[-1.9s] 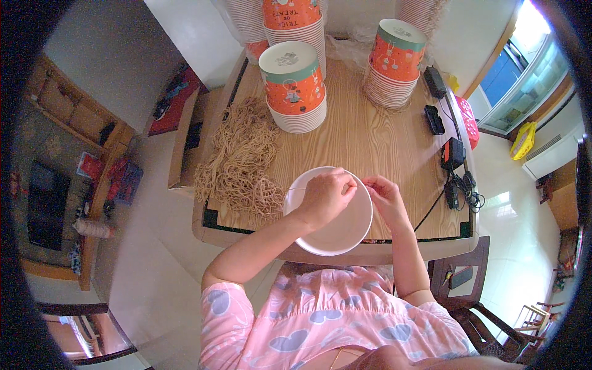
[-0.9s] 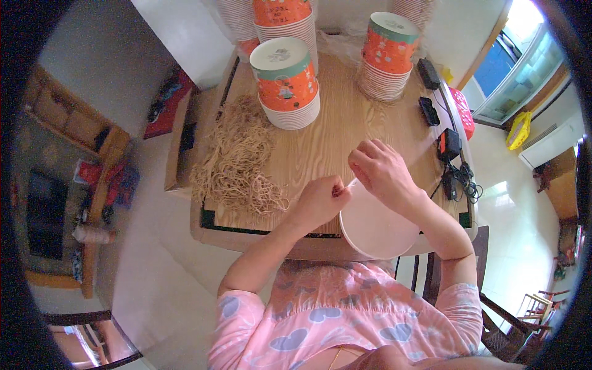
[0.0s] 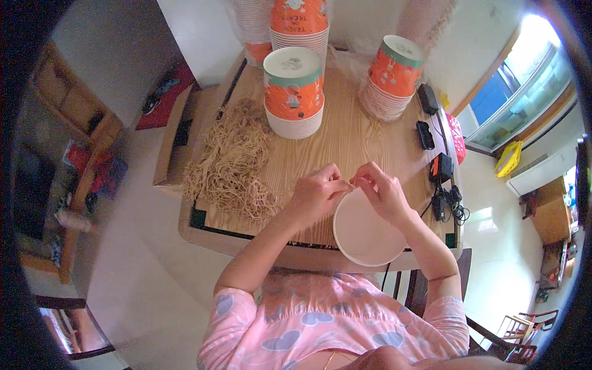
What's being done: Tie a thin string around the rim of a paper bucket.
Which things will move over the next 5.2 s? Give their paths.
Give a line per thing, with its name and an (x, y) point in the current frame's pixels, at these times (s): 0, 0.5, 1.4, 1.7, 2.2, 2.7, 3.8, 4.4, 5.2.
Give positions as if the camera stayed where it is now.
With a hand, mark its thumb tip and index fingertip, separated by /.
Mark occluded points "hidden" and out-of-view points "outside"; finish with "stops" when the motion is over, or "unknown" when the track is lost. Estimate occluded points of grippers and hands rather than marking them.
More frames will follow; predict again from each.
thin tan string: (352, 186) (349, 188) (348, 191) (345, 191) (338, 193) (344, 190) (331, 214) (341, 203) (336, 212)
left hand: (342, 191)/(345, 190) (345, 189)/(347, 185) (343, 190)/(343, 184) (341, 198)/(338, 193) (334, 202)/(334, 196) (347, 195)/(344, 190) (338, 194)/(342, 194) (341, 198)/(343, 195) (343, 197)/(342, 195)
right hand: (360, 180)/(361, 177) (359, 180)/(359, 177) (360, 179)/(358, 176) (364, 172)/(362, 172) (357, 177)/(356, 176) (354, 182)/(353, 181) (349, 200)/(348, 196) (355, 189)/(350, 185) (351, 194)/(351, 190)

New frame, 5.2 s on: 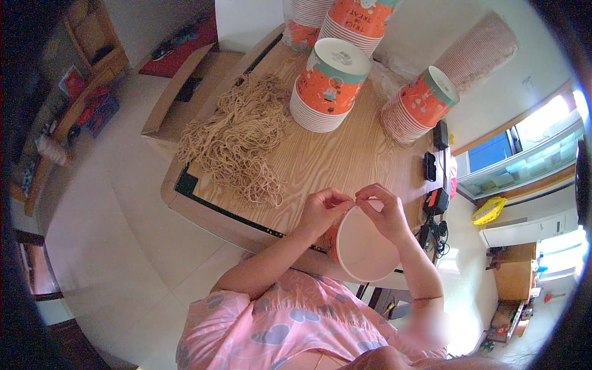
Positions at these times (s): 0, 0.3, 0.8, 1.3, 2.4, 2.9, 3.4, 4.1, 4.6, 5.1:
thin tan string: (340, 216) (338, 217) (335, 217) (340, 215) (334, 212) (333, 210) (337, 211) (334, 205) stops
left hand: (351, 204)/(349, 201) (348, 200)/(349, 202) (345, 200)/(347, 199) (347, 202)/(350, 198) (332, 208)/(332, 203) (330, 207)/(330, 203) (343, 209)/(340, 203) (332, 201)/(335, 204) (331, 209)/(329, 205) (329, 202)/(327, 202)
right hand: (360, 203)/(361, 199) (359, 207)/(360, 200) (359, 205)/(357, 198) (357, 205)/(359, 201) (357, 204)/(356, 200) (350, 204)/(351, 202) (348, 204)/(350, 201) (346, 204)/(345, 199) (343, 202)/(343, 198) (341, 202)/(344, 199)

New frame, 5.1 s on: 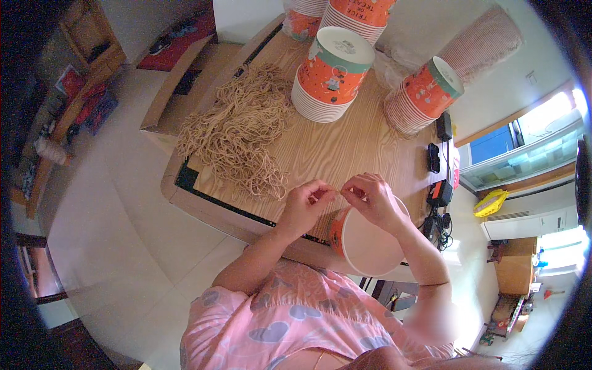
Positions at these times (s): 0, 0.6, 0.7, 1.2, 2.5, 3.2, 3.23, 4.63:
thin tan string: (337, 195) (336, 196) (337, 193) (338, 196) (351, 195) (356, 201) stops
left hand: (333, 194)/(331, 194) (337, 195)/(334, 191) (334, 194)/(331, 190) (334, 198)/(332, 197) (333, 199)/(335, 184) (354, 202)/(351, 199) stops
right hand: (346, 194)/(349, 191) (346, 191)/(350, 190) (346, 191)/(349, 190) (346, 192)/(349, 189) (367, 206)/(361, 189) (363, 210)/(362, 201) stops

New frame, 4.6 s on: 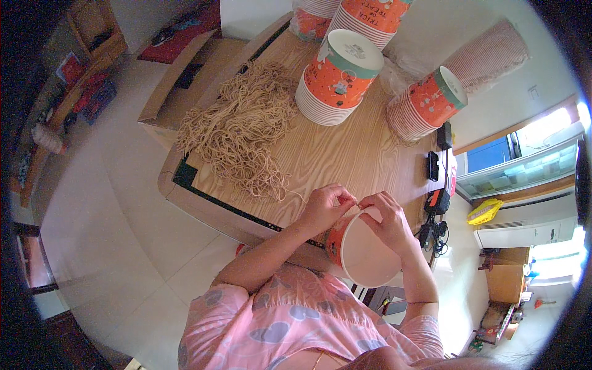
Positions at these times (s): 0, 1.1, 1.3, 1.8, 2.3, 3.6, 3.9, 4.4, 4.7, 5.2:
orange paper bucket with white interior: (365, 246) (365, 247) (365, 247) (364, 247) (366, 247) (363, 255) (363, 254) (363, 255) stops
thin tan string: (356, 205) (357, 210) (357, 210) (356, 209) (357, 210) (350, 219) (349, 221) (354, 219) (354, 220) (337, 231)
left hand: (353, 203)/(349, 200) (353, 209)/(353, 207) (352, 210)/(352, 207) (354, 212)/(354, 208) (354, 213)/(355, 208) (355, 218)/(354, 215) (352, 215)/(350, 213) (352, 217)/(352, 214) (352, 219)/(354, 217) (355, 221)/(356, 222)

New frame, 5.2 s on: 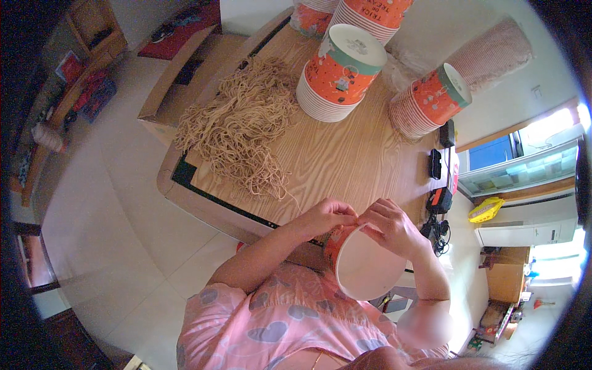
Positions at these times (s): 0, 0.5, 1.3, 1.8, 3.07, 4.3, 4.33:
thin tan string: (338, 230) (338, 230) (350, 228) (354, 228) (355, 220) (367, 231) (367, 230)
left hand: (356, 220)/(357, 222) (353, 218)/(355, 224) (355, 225)/(355, 223) (357, 229)/(355, 226) (349, 217)/(348, 211) (349, 222)/(346, 218) (348, 220)/(344, 217)

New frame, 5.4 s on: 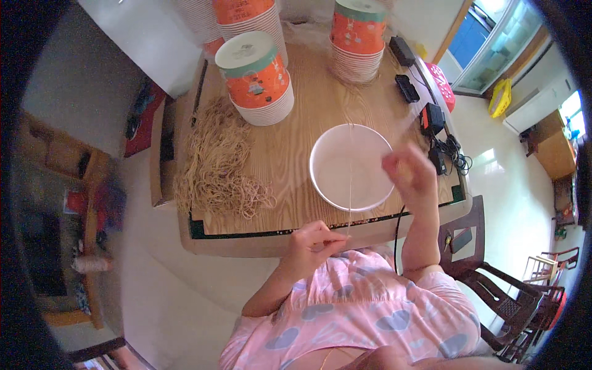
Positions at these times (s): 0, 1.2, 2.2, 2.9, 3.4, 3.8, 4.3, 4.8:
orange paper bucket with white interior: (352, 167) (352, 167) (331, 164) (336, 162) stops
thin tan string: (351, 183) (355, 173) (325, 199) (322, 184) (320, 192) (321, 194) (315, 183) (317, 185)
left hand: (339, 246)/(339, 240) (335, 226)/(345, 212) (329, 198)/(330, 185) (328, 214)/(336, 189) (334, 232)/(336, 209) (329, 228)/(332, 220) (331, 221)/(325, 221) (336, 220)/(340, 212)
right hand: (378, 172)/(379, 161) (384, 221)/(387, 207) (344, 199)/(344, 193) (346, 207)/(345, 202) (336, 235)/(341, 226) (341, 226)/(346, 220) (337, 228)/(331, 229) (343, 222)/(339, 225)

